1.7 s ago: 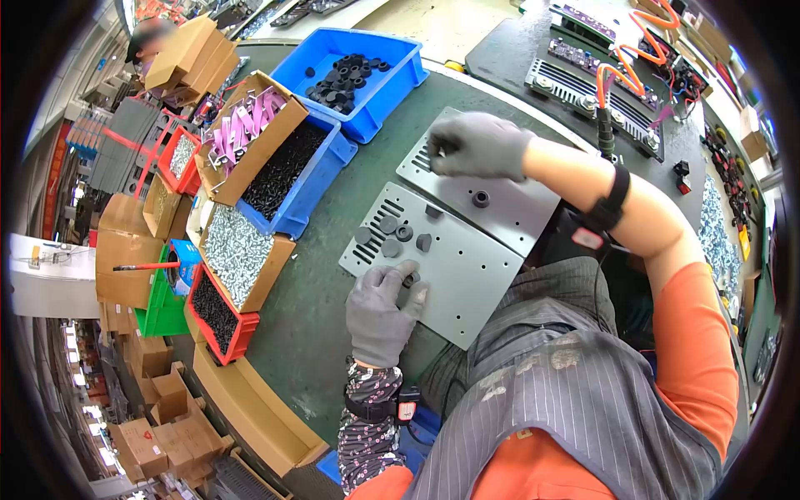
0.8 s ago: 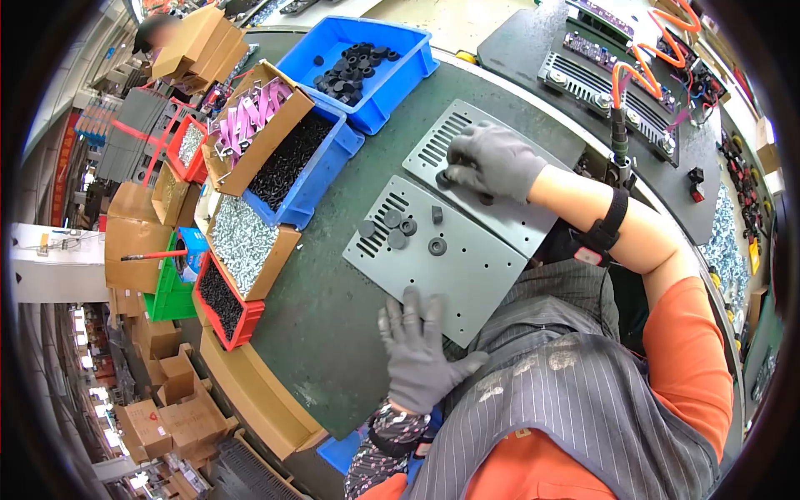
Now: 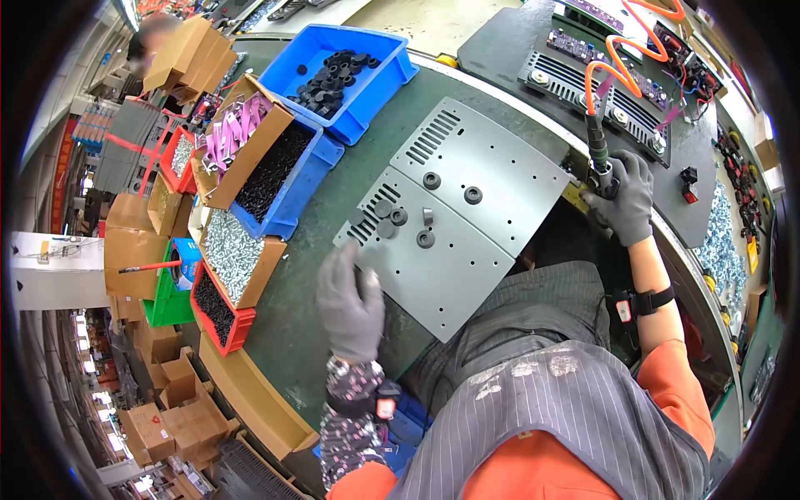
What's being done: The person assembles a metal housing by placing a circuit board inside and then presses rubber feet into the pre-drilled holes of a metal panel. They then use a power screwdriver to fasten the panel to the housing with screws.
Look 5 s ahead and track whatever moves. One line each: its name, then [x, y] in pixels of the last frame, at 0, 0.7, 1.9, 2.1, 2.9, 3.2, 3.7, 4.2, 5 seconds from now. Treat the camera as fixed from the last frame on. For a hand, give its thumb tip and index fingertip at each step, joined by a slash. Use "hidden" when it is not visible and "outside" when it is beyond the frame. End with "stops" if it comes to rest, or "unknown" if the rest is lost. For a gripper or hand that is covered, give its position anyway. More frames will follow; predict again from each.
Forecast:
pneumatic screwdriver: [602, 175] [644, 85] [591, 77] [588, 79] [585, 79] [593, 85] [612, 80] [525, 290] [483, 205]
black rubber foot: [355, 217] [367, 258] stops
handful of silver screws: hidden hidden hidden hidden [205, 269] [205, 268] [280, 304] [436, 313] [372, 287]
left hand: [380, 272]/[353, 241] [367, 258]/[357, 241] [234, 246]/[226, 245] [221, 247]/[223, 244] [193, 262]/[194, 251] [195, 259]/[198, 246] [269, 287]/[272, 264] [422, 293]/[447, 274] [382, 280]/[377, 266]
right hand: [591, 195]/[609, 161] [607, 90]/[624, 42] [561, 98]/[563, 62] [560, 94]/[564, 60] [557, 99]/[559, 67] [560, 102]/[563, 71] [573, 85]/[577, 59] [494, 313]/[477, 193] [493, 246]/[453, 171]

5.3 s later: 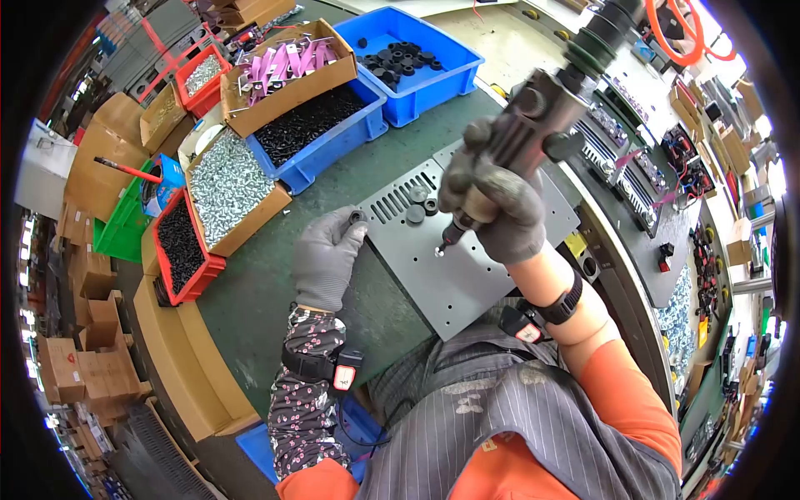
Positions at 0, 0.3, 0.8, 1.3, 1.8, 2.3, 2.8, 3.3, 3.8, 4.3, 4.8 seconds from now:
pneumatic screwdriver: [525, 131] [392, 102] [331, 129] [558, 142] [627, 202] [645, 223] [649, 226] [632, 174] [574, 113] [457, 81] [441, 84]
black rubber foot: [418, 195] [418, 195] [418, 195] [418, 195] [418, 195] [418, 195] [418, 195] [421, 177] [426, 173] [433, 177] [434, 178]
handful of silver screws: hidden hidden hidden [332, 247] [418, 291] [442, 296] [463, 302] hidden hidden hidden [415, 253]
left hand: [369, 230]/[359, 211] [376, 227]/[365, 209] [376, 224]/[362, 215] [333, 228]/[346, 215] [413, 265]/[436, 255] [435, 268]/[458, 263] [454, 266]/[485, 274] [428, 179]/[422, 181] [427, 184]/[422, 175] [431, 185]/[425, 174] [414, 224]/[429, 214]
right hand: [482, 172]/[469, 132] [354, 142]/[356, 111] [315, 183]/[310, 151] [496, 198]/[477, 136] [588, 232]/[595, 153] [608, 253]/[614, 178] [619, 252]/[626, 184] [614, 191]/[612, 147] [544, 121]/[544, 87] [425, 109]/[432, 80] [411, 114]/[415, 88]

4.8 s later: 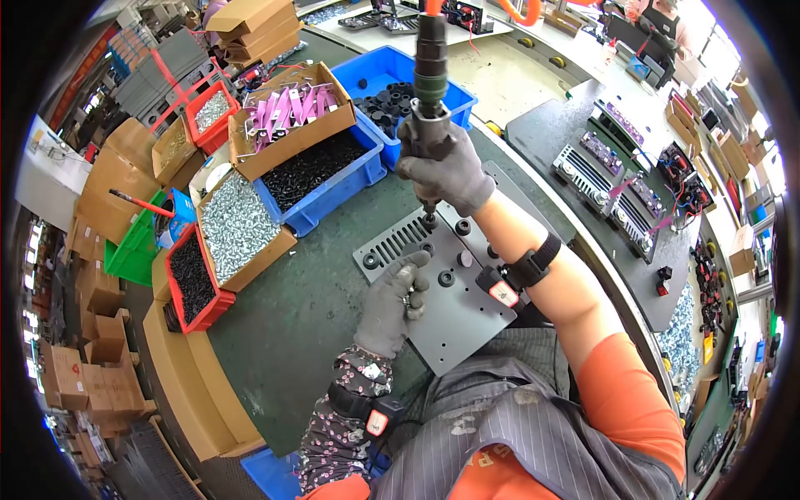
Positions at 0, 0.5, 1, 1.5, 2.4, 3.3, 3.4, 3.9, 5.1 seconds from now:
pneumatic screwdriver: [430, 135] [601, 224] [646, 248] [589, 151] [459, 117] [659, 265] [664, 273] [667, 209] [512, 99]
black rubber foot: [462, 226] [462, 226] [462, 226] [449, 205] stops
black rubber foot: [492, 251] [492, 251] [492, 251] [492, 251] [492, 251] [492, 251] [492, 251] [492, 251] [496, 175]
handful of silver screws: [410, 295] [426, 304] [472, 311] [444, 284] [399, 240] [475, 317] [482, 315] hidden hidden
left hand: [409, 267]/[423, 257] [419, 268]/[446, 277] [470, 278]/[491, 284] [460, 216]/[447, 203] [412, 208]/[412, 202] [461, 275]/[499, 287] [469, 274]/[505, 290] [515, 264]/[502, 244] [491, 161]/[485, 157]
right hand: [403, 166]/[407, 140] [559, 255]/[574, 184] [622, 267]/[626, 217] [563, 159]/[563, 130] [433, 143]/[435, 121] [633, 297]/[641, 241] [637, 306]/[644, 251] [658, 216]/[656, 179] [493, 111]/[498, 97]

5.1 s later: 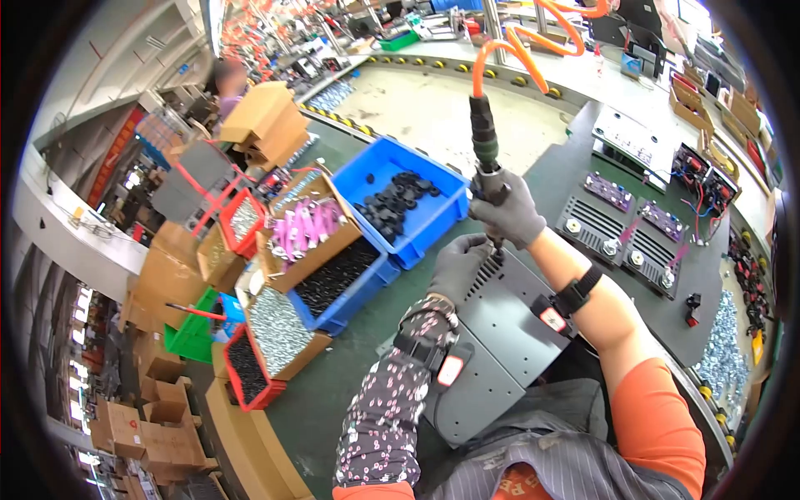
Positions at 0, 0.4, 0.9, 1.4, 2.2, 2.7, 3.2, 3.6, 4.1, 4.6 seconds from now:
pneumatic screwdriver: [490, 185] [498, 175] [610, 367] [613, 397] [666, 318] [683, 294] [635, 263] [613, 268] [625, 279] [603, 393]
black rubber foot: [466, 349] [466, 349] [466, 349] [466, 349] [469, 344] [538, 340] [575, 321] stops
handful of silver screws: hidden [420, 358] [448, 403] [486, 406] hidden hidden hidden [525, 328] [456, 393] [478, 414]
left hand: [485, 249]/[482, 242] [418, 337]/[433, 324] [450, 379]/[469, 367] [480, 381]/[509, 382] [478, 352]/[468, 341] [540, 349]/[533, 328] [581, 327]/[570, 316] [544, 303]/[546, 297] [456, 369]/[475, 361] [480, 390]/[502, 382]
right hand: [472, 205]/[476, 186] [479, 194]/[480, 172] [573, 399]/[588, 333] [580, 422]/[605, 373] [661, 333]/[658, 291] [667, 306]/[669, 266] [604, 287]/[609, 257] [583, 293]/[584, 272] [589, 301]/[597, 260] [576, 421]/[591, 361]

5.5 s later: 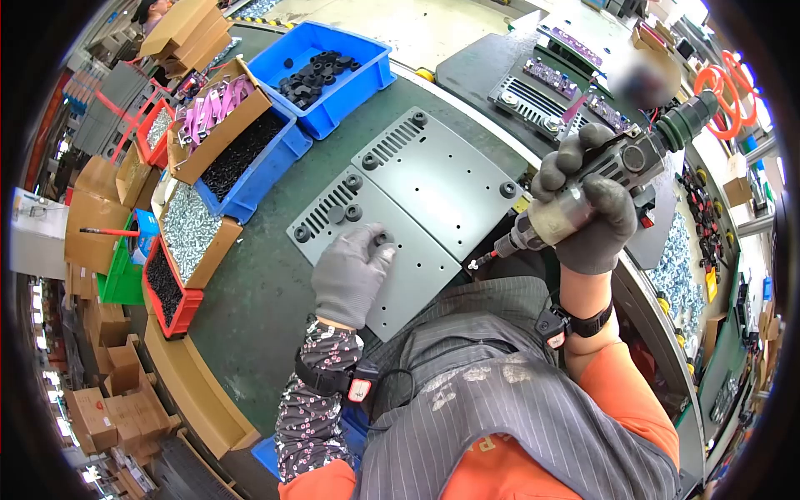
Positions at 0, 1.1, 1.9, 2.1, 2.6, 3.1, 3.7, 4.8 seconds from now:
pneumatic screwdriver: [610, 172] [488, 158] [577, 209] [564, 209] [600, 224] [608, 180] [535, 205] [507, 195]
black rubber foot: [354, 212] [354, 212] [354, 212] [354, 212] [354, 212] [389, 235] [442, 270] [424, 270]
black rubber foot: [381, 239] [458, 241] [458, 241] [458, 241] [458, 241] [458, 241] hidden hidden
handful of silver screws: hidden [374, 238] [402, 273] [412, 276] [421, 280] hidden hidden [357, 269]
left hand: [393, 252]/[378, 226] [381, 210]/[389, 198] [388, 243]/[407, 290] [399, 246]/[421, 287] [409, 239]/[422, 296] [375, 229]/[361, 215] [446, 280]/[436, 265] [353, 245]/[371, 231]
right hand: [603, 189]/[590, 129] [470, 223]/[431, 176] [511, 289]/[480, 179] [511, 293]/[479, 188] [566, 302]/[523, 199] [597, 217]/[547, 161] [478, 246]/[475, 192] [447, 258]/[419, 183]

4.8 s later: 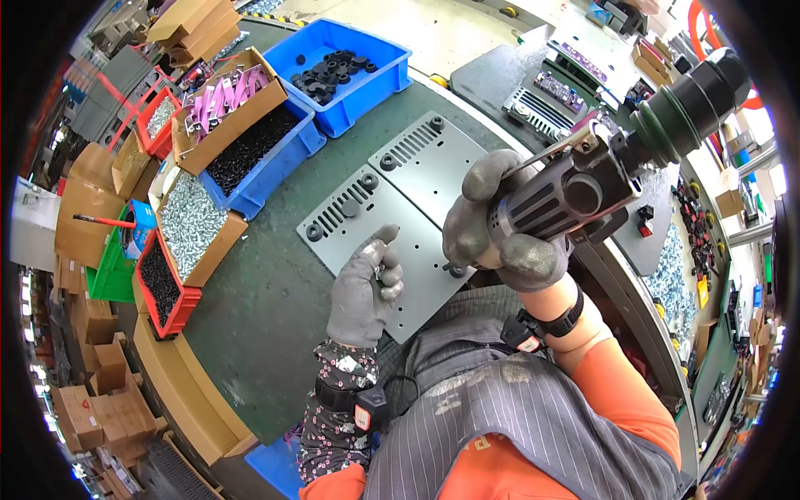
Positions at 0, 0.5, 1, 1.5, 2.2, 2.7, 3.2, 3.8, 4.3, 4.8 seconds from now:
pneumatic screwdriver: [560, 197] [533, 195] [546, 231] [592, 221] [539, 235] [454, 295] [413, 297] [500, 271] [485, 270] [426, 338]
black rubber foot: [350, 209] [350, 209] [350, 209] [350, 209] [391, 318] [383, 333] [384, 341] [385, 353] hidden hidden
handful of silver screws: [378, 270] [369, 272] [401, 283] hidden hidden hidden hidden hidden hidden hidden
left hand: [375, 245]/[392, 231] [369, 262]/[377, 244] [385, 275]/[410, 267] [410, 276]/[433, 275] [395, 316]/[394, 304] [404, 338]/[393, 317] [404, 336]/[386, 333] [151, 193]/[166, 192] [414, 327]/[395, 251] [369, 305]/[375, 291]
right hand: [507, 253]/[472, 182] [460, 258]/[429, 170] [479, 305]/[448, 204] [567, 273]/[518, 197] [498, 295]/[462, 230] [393, 344]/[388, 286] [374, 358]/[358, 327] [471, 347]/[436, 285] [434, 339]/[406, 274] [419, 372]/[405, 344]

